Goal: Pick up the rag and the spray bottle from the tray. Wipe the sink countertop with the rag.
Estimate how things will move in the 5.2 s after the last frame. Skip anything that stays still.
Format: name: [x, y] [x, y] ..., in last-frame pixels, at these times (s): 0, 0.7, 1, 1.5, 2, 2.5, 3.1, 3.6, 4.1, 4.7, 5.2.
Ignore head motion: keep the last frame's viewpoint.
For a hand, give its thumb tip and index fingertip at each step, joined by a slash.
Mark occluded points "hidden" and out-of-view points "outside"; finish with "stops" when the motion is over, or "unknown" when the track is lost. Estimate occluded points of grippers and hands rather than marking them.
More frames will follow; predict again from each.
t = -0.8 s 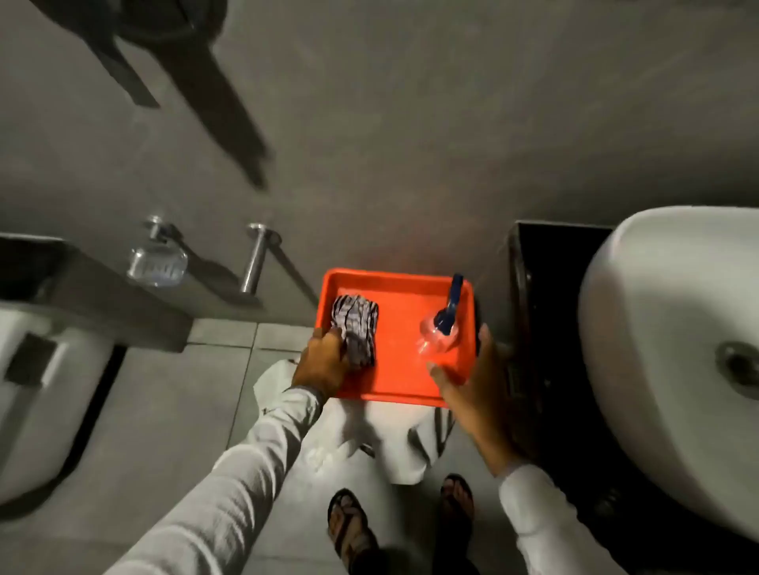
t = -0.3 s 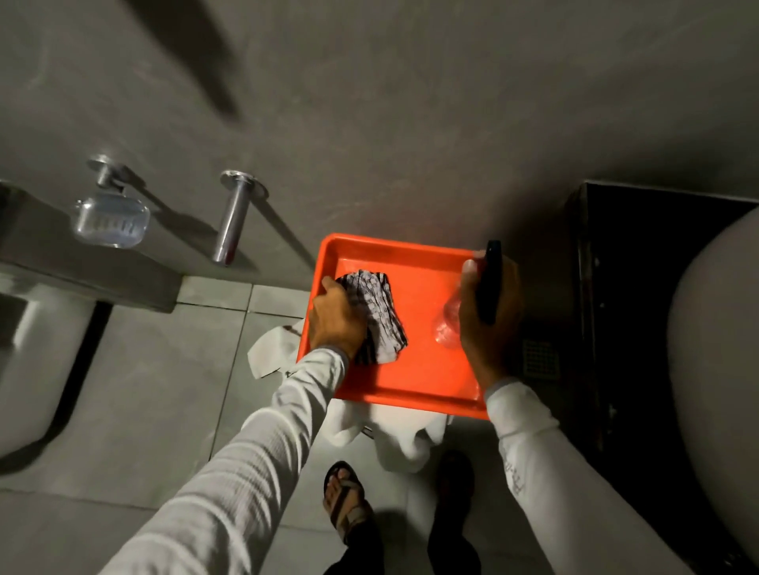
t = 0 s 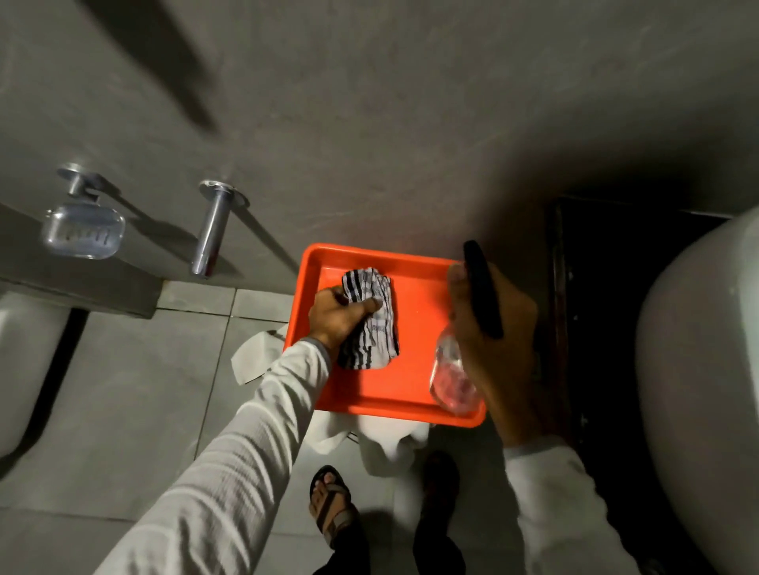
striped rag: [369, 319] [388, 306] [367, 308] [329, 311] [654, 166] [612, 235] [598, 417] [599, 245] [580, 537] outside outside
clear spray bottle with dark blue trigger: [465, 350] [440, 439] [442, 354] [534, 403] stops
left hand: [384, 302]/[367, 302] [371, 276]/[392, 275] [347, 277]/[367, 268] [318, 272]/[335, 256] [587, 228]/[660, 139] [609, 264]/[623, 243] [602, 458]/[636, 409] [605, 289]/[602, 250] outside/[635, 519] outside outside
right hand: [457, 266]/[456, 293] [404, 330]/[427, 382] [446, 288]/[453, 291] [420, 357]/[477, 302] outside outside outside outside outside outside outside

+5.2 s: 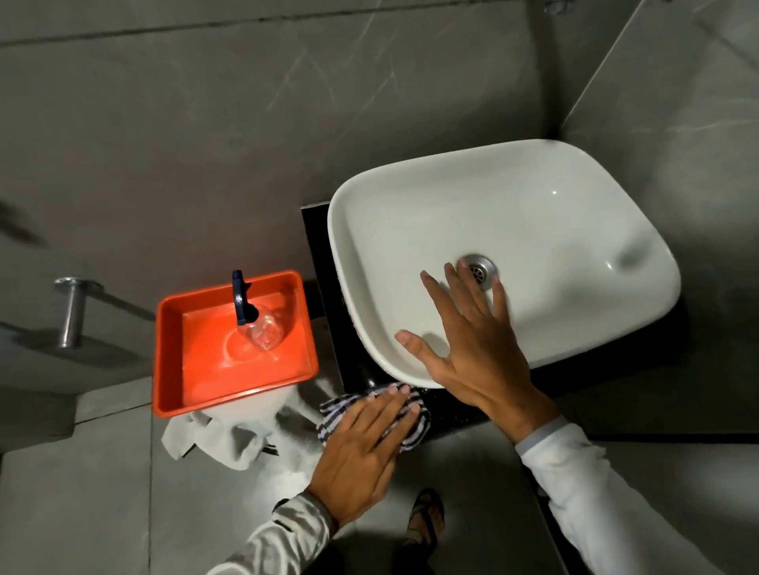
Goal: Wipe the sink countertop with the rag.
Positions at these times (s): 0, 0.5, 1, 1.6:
striped rag: [372, 418] [360, 431] [371, 421] [457, 410]
left hand: [392, 448]/[416, 402] [322, 325]/[323, 282] [383, 289]/[364, 230] [383, 289]/[366, 232]
right hand: [402, 332]/[426, 275] [378, 453]/[377, 428] [353, 404]/[403, 389] [440, 403]/[491, 396]

